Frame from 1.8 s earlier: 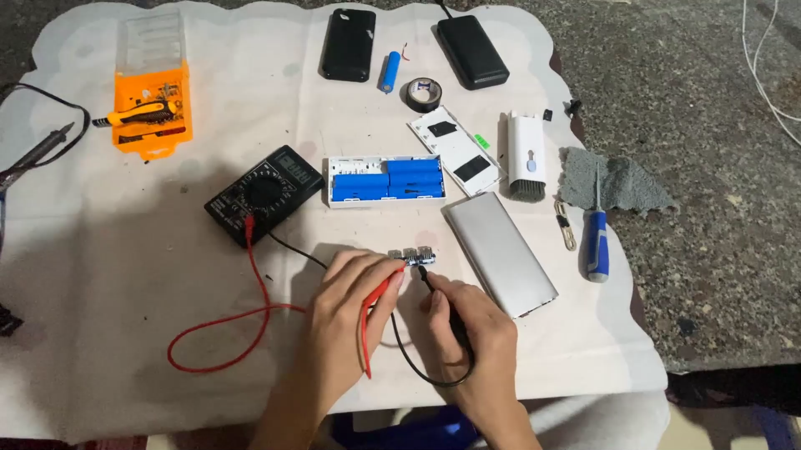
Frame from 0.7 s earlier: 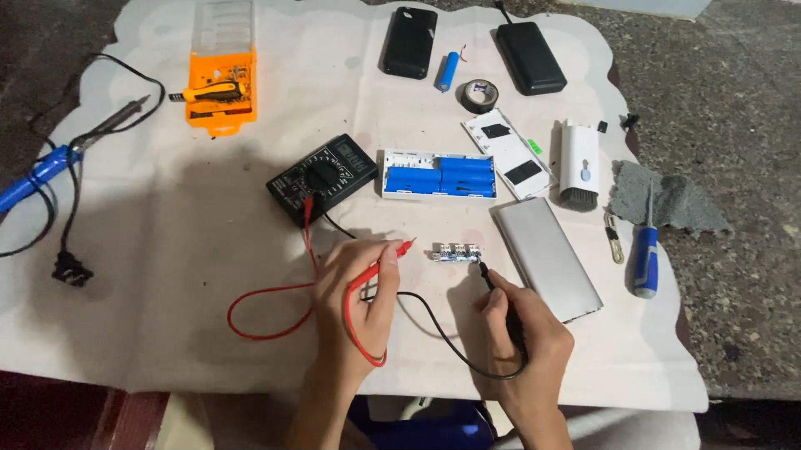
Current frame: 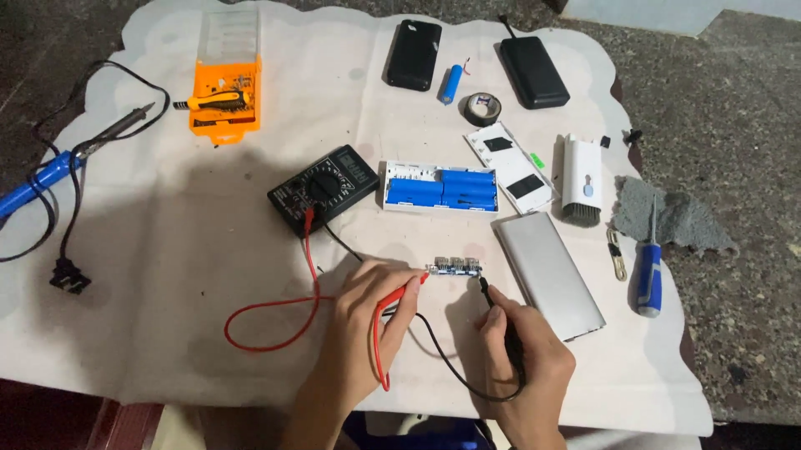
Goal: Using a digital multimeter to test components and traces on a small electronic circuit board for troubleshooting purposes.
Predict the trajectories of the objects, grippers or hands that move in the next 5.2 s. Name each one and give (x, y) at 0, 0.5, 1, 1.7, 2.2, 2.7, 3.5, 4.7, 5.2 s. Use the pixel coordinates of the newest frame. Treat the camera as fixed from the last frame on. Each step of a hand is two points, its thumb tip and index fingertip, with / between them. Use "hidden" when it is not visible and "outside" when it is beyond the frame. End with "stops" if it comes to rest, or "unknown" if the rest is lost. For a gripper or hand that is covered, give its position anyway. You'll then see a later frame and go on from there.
left hand: (418, 286)/(425, 276) (419, 288)/(426, 277) (431, 296)/(437, 271) stops

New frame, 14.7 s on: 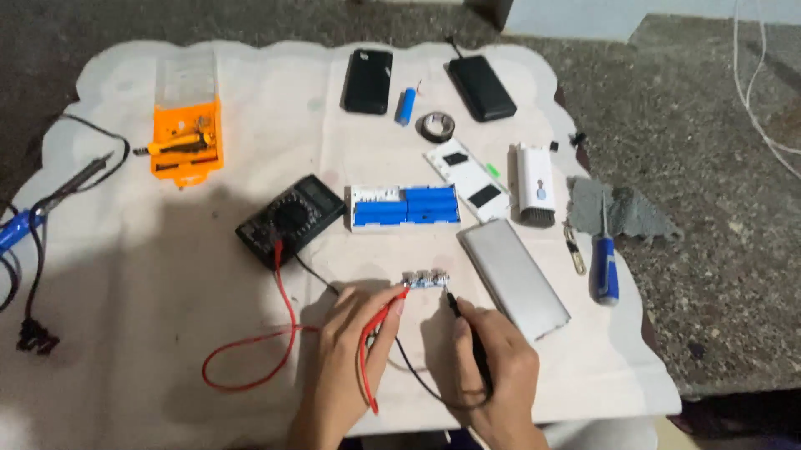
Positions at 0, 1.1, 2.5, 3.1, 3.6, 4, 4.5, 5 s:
black multimeter probe: (472, 335) (464, 331) (468, 331) (461, 316) (458, 323) (462, 326) (464, 330) (465, 332)
right hand: (465, 324)/(455, 306) (459, 322)/(453, 293) (458, 319)/(452, 296) (447, 302)/(439, 283) (446, 308)/(438, 287) (451, 311)/(441, 290) (454, 317)/(445, 299) (453, 317)/(444, 301)

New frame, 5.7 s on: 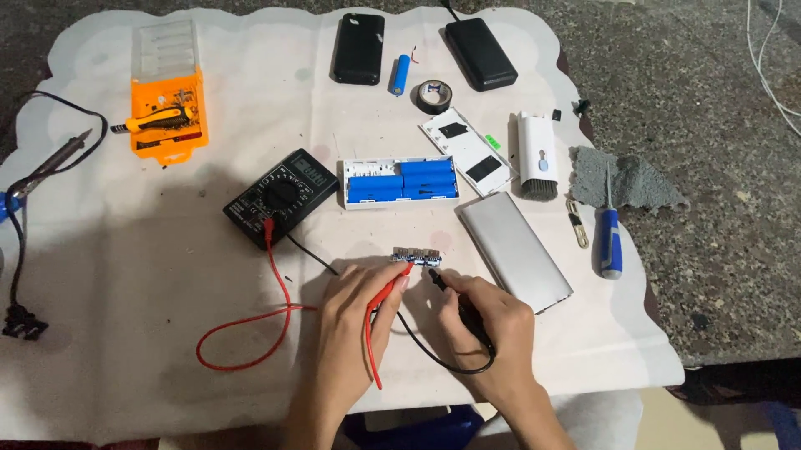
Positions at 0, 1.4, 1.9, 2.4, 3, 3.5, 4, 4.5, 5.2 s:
black multimeter probe: (464, 307) (455, 304) (458, 306) (460, 303) (462, 299) (448, 307) (448, 303) (448, 300) (437, 290)
left hand: (402, 285)/(409, 263) (408, 283)/(417, 265) (406, 286)/(414, 269) (394, 287)/(404, 266) (387, 289)/(393, 269) (388, 288)/(397, 269) (388, 286)/(395, 267) (387, 280)/(394, 258) (395, 271)/(397, 257)
right hand: (451, 294)/(440, 278) (447, 293)/(435, 272) (444, 294)/(433, 278) (445, 294)/(433, 276) (446, 293)/(434, 275) (431, 298)/(419, 278) (433, 296)/(421, 271) (432, 289)/(420, 268) (419, 279)/(420, 259)

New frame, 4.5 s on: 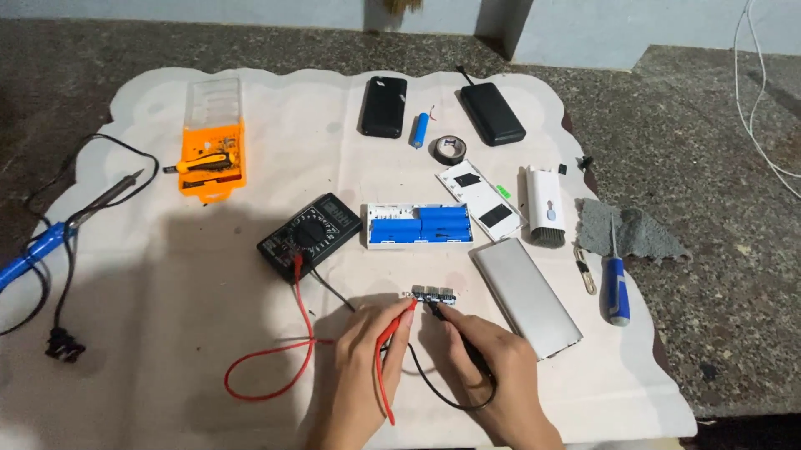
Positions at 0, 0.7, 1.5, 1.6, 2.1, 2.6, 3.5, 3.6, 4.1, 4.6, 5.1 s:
red multimeter probe: (394, 325) (400, 326) (391, 332) (395, 329) (444, 321) (434, 327) stops
black multimeter probe: (464, 341) (453, 331) (495, 325) (505, 332) (504, 332) (495, 341) stops
left hand: (407, 320)/(415, 299) (413, 311)/(415, 298) (403, 316)/(405, 307) (405, 313)/(412, 301) (457, 317)/(461, 294) (452, 322)/(452, 300) (456, 327)/(457, 297) (455, 327)/(457, 297) stops
right hand: (450, 330)/(437, 309) (437, 319)/(438, 300) (478, 308)/(477, 287) (489, 310)/(489, 290) (487, 318)/(484, 300) (482, 331)/(475, 310) stops

